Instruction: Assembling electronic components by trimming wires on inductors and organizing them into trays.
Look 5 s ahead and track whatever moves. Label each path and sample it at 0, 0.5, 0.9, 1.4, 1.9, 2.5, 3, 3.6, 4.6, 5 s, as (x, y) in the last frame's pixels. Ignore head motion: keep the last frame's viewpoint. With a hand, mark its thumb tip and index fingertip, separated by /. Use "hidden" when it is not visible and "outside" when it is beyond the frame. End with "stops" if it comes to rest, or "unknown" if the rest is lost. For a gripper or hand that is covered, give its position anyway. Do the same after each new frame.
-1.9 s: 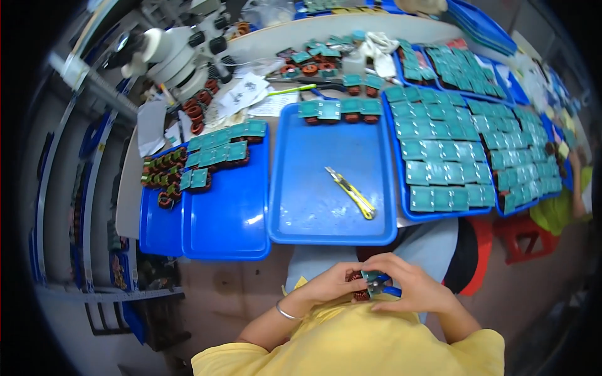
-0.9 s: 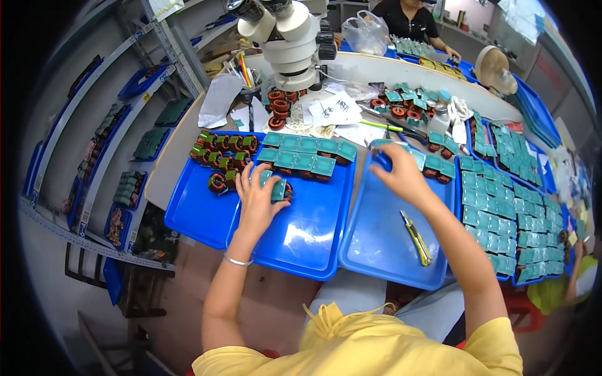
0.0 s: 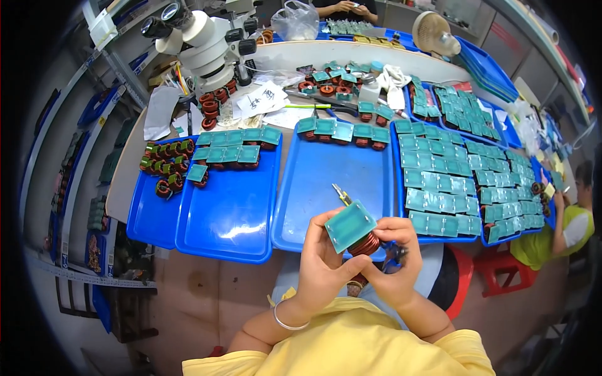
blue-handled wire cutters: (393, 254) (441, 250) (397, 284) (399, 295) (396, 303) (406, 314) (406, 316) (388, 305) (403, 294) (407, 295)
copper coil inductor on green board: (353, 230) (356, 247) (353, 262) (362, 277) (370, 284) (390, 295) (390, 296) (374, 296) (384, 292) (389, 290)
left hand: (368, 260)/(342, 212) (339, 251)/(357, 222) (374, 291)/(360, 237) (381, 304)/(371, 248) (382, 307)/(377, 266) (392, 322)/(396, 275) (391, 324)/(400, 274) (377, 310)/(377, 286) (384, 302)/(392, 292) (385, 288)/(395, 295)
right hand: (353, 258)/(376, 235) (423, 263)/(415, 242) (389, 302)/(409, 266) (393, 310)/(413, 276) (390, 319)/(406, 297) (399, 326)/(420, 303) (397, 333)/(418, 303) (388, 309)/(396, 311) (409, 295)/(402, 309) (412, 297)/(405, 308)

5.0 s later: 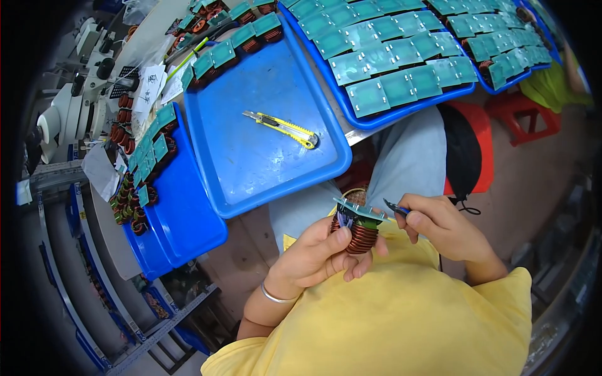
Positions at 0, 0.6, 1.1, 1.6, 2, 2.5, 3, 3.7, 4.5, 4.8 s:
blue-handled wire cutters: (399, 210) (407, 227) (406, 233) (398, 213) (375, 208) (404, 203) (403, 230) (382, 206) (273, 62) (278, 41)
copper coil inductor on green board: (357, 223) (350, 233) (359, 259) (361, 229) (354, 205) (360, 228) (367, 247) (362, 213) (266, 69) (277, 37)
left hand: (344, 227)/(379, 216) (373, 269)/(361, 207) (383, 301)/(362, 227) (380, 254)/(364, 206) (364, 200)/(359, 215) (372, 249)/(371, 214) (383, 287)/(375, 221) (377, 225)/(368, 212) (169, 194)/(148, 197) (161, 193)/(143, 203)
right hand: (404, 214)/(405, 225) (403, 242)/(412, 220) (401, 252)/(419, 213) (394, 232)/(407, 208) (374, 207)/(392, 225) (401, 210)/(408, 210) (398, 250)/(417, 217) (382, 208)/(397, 211) (281, 82)/(265, 52) (289, 52)/(272, 30)

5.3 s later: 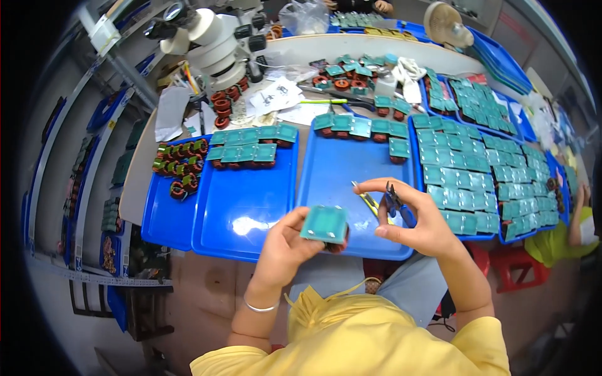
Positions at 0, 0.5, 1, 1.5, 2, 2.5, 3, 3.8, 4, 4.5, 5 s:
blue-handled wire cutters: (395, 205) (432, 246) (423, 277) (424, 293) (431, 301) (397, 304) (434, 283) (449, 299) (450, 296) (479, 296) (493, 299)
copper coil inductor on green board: (326, 227) (388, 250) (383, 256) (389, 277) (403, 286) (377, 288) (402, 291) (419, 301) (421, 300) (454, 289) (469, 294)
left hand: (326, 232)/(324, 214) (395, 283)/(377, 225) (404, 285)/(380, 227) (408, 314)/(389, 251) (415, 313)/(409, 260) (390, 293)/(378, 291) (406, 302)/(408, 282) (418, 306)/(427, 296) (416, 300)/(429, 305) (446, 283)/(452, 277) (454, 283)/(467, 289)
right hand: (376, 231)/(367, 190) (397, 277)/(411, 218) (414, 294)/(432, 260) (420, 307)/(439, 279) (421, 318)/(446, 290) (393, 293)/(396, 310) (435, 289)/(426, 291) (427, 306)/(432, 298) (428, 302)/(434, 295) (455, 290)/(464, 284) (470, 292)/(480, 286)

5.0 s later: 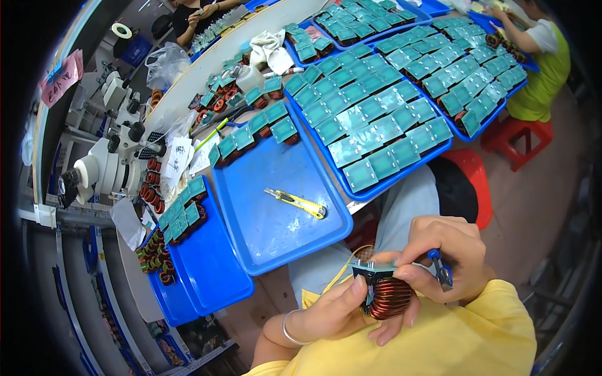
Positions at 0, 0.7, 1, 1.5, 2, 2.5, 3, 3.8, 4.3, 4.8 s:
blue-handled wire cutters: (439, 268) (445, 263) (445, 262) (408, 262) (406, 279) (410, 286) (399, 259) (419, 262) (333, 249) (274, 142)
copper coil inductor on green board: (380, 285) (386, 278) (386, 276) (361, 257) (362, 269) (367, 276) (375, 256) (380, 283) (310, 258) (272, 137)
left hand: (357, 274)/(410, 255) (361, 271)/(411, 251) (363, 275)/(409, 251) (386, 285)/(353, 218) (390, 299)/(360, 238) (393, 304)/(366, 245) (388, 265)/(377, 247) (390, 314)/(384, 252) (311, 270)/(304, 231) (207, 221)/(189, 207)
right hand: (390, 276)/(407, 260) (395, 274)/(409, 257) (395, 275)/(409, 257) (397, 285)/(408, 243) (400, 301)/(417, 259) (405, 308)/(426, 266) (396, 271)/(409, 261) (412, 281)/(431, 249) (332, 270)/(299, 242) (284, 144)/(268, 128)

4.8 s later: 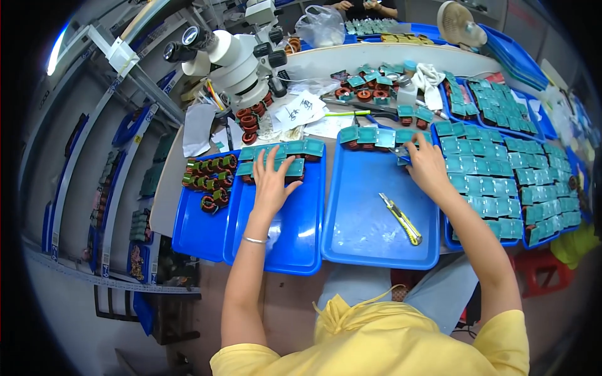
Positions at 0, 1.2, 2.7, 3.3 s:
blue-handled wire cutters: (404, 160) (482, 278) (453, 309) (425, 302)
copper coil inductor on green board: (294, 169) (435, 243) (440, 293) (411, 297)
left hand: (296, 182)/(290, 158) (432, 261)/(424, 216) (439, 322)/(448, 269) (419, 292)/(411, 299)
right hand: (410, 167)/(408, 146) (453, 282)/(465, 256) (450, 323)/(465, 290) (425, 295)/(423, 306)

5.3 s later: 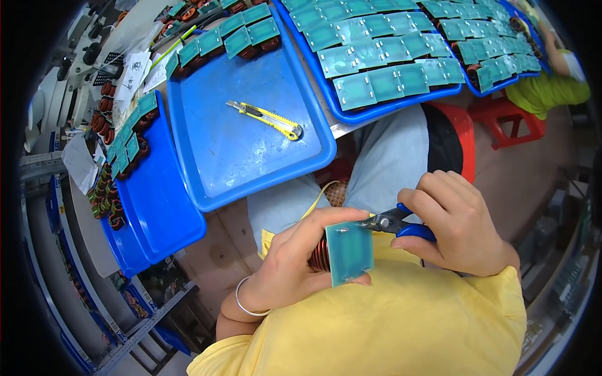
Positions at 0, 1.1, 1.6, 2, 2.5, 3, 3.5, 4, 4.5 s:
blue-handled wire cutters: (395, 223) (375, 205) (385, 222) (384, 225) (358, 200) (343, 232) (213, 65) (202, 75) (261, 111)
copper coil inductor on green board: (345, 253) (347, 218) (352, 243) (351, 248) (339, 206) (317, 231) (216, 59) (195, 63) (195, 63)
copper coil inductor on green board: (134, 147) (134, 147) (134, 147) (134, 147) (134, 147) (134, 147) (134, 147) (146, 156) (187, 190)
left hand: (371, 289)/(359, 215) (366, 249)/(361, 196) (369, 266)/(367, 210) (368, 277)/(365, 216) (353, 206)/(352, 207) (334, 238)/(344, 200) (155, 145)/(130, 136) (161, 159)/(140, 149) (222, 230)/(156, 143)
right hand: (392, 249)/(408, 200) (374, 220)/(386, 193) (380, 243)/(398, 211) (382, 251)/(396, 208) (355, 198)/(364, 207) (342, 260)/(317, 219) (226, 75)/(207, 56) (202, 91)/(194, 69) (243, 187)/(225, 146)

